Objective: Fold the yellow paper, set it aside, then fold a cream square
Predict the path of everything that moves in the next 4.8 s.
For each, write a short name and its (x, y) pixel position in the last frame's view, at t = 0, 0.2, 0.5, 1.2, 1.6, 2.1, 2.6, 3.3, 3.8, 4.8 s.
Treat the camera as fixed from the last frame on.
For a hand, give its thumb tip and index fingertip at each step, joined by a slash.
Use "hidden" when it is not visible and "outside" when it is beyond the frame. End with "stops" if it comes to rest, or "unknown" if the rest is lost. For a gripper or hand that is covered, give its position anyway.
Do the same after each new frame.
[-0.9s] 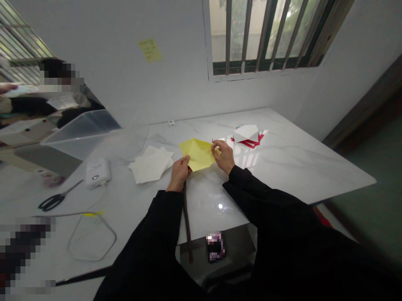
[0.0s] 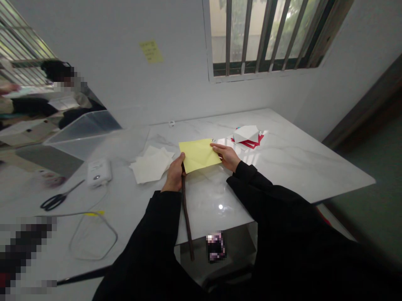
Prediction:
yellow paper envelope: (199, 155) (199, 157) (201, 156) (246, 135) stops
cream paper square: (153, 163) (153, 163) (153, 163) (153, 163) (153, 163) (153, 163) (153, 159) (187, 158) (196, 151) (204, 159)
left hand: (185, 153)/(191, 156) (185, 153)/(190, 155) (190, 154)/(193, 160) (191, 155)/(194, 160) (191, 163)/(193, 157) (187, 163)/(189, 157) (168, 169)/(168, 161) (183, 146)/(181, 146) (176, 146)/(175, 150) (194, 157)/(194, 151)
right hand: (212, 148)/(210, 146) (212, 148)/(211, 144) (209, 153)/(207, 155) (240, 141)/(241, 136) (237, 139)/(236, 136) (212, 157)/(209, 157) (214, 154)/(210, 155) (217, 142)/(212, 146) (210, 150)/(207, 150) (210, 154)/(209, 154)

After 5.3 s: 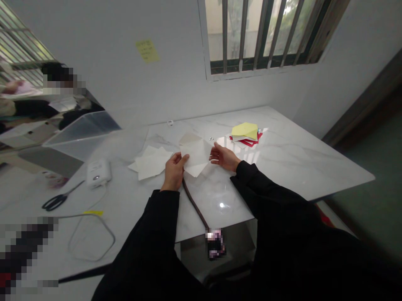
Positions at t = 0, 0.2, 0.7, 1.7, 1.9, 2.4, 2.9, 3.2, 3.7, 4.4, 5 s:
cream paper square: (195, 155) (196, 156) (199, 157) (200, 160) (201, 161) (201, 161) (207, 154) (206, 151) (200, 153) stops
left hand: (190, 155)/(185, 153) (191, 156)/(187, 154) (195, 156)/(194, 157) (200, 159)/(197, 159) (200, 159)/(198, 159) (201, 160)/(198, 159) (201, 165)/(199, 149) (204, 161)/(201, 161) (202, 159)/(190, 144) (199, 157)/(194, 151) (200, 158)/(197, 155)
right hand: (213, 140)/(210, 151) (206, 150)/(206, 155) (205, 153)/(210, 157) (201, 160)/(204, 162) (201, 161)/(205, 163) (201, 160)/(205, 162) (208, 148)/(211, 153) (205, 153)/(206, 154) (200, 157)/(202, 159) (201, 157)/(202, 160) (200, 163)/(202, 160)

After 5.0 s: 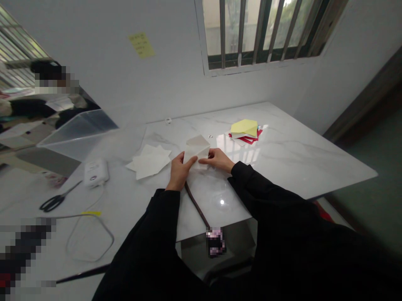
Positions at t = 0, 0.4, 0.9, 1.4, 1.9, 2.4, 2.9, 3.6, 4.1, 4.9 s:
cream paper square: (197, 152) (192, 151) (192, 151) (189, 153) (188, 154) (188, 154) (188, 156) (190, 154) (197, 145) (206, 140)
right hand: (198, 162)/(201, 158) (196, 164)/(199, 159) (198, 161)/(199, 161) (198, 158)/(201, 159) (198, 157)/(201, 159) (199, 159)/(201, 160) (199, 158)/(202, 159) (199, 157)/(202, 143) (202, 150)/(204, 152) (208, 146)/(208, 146)

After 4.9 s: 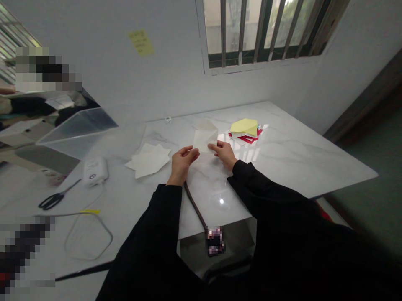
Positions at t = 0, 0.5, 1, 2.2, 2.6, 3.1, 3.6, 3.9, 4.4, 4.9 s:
cream paper square: (205, 139) (204, 142) (205, 144) (200, 150) (201, 151) (201, 151) (203, 154) (200, 154) (193, 150) (188, 149)
left hand: (198, 149)/(193, 147) (194, 146)/(189, 150) (201, 148)/(199, 148) (200, 152)/(198, 149) (202, 152)/(199, 151) (201, 151)/(200, 151) (203, 154)/(202, 154) (201, 153)/(200, 154) (195, 150)/(194, 150) (190, 149)/(189, 149)
right hand: (208, 145)/(208, 145) (206, 147)/(206, 148) (203, 149)/(205, 152) (202, 149)/(204, 152) (202, 149)/(204, 153) (202, 149)/(204, 152) (207, 141)/(208, 152) (206, 143)/(207, 155) (202, 150)/(202, 161) (203, 148)/(202, 159)

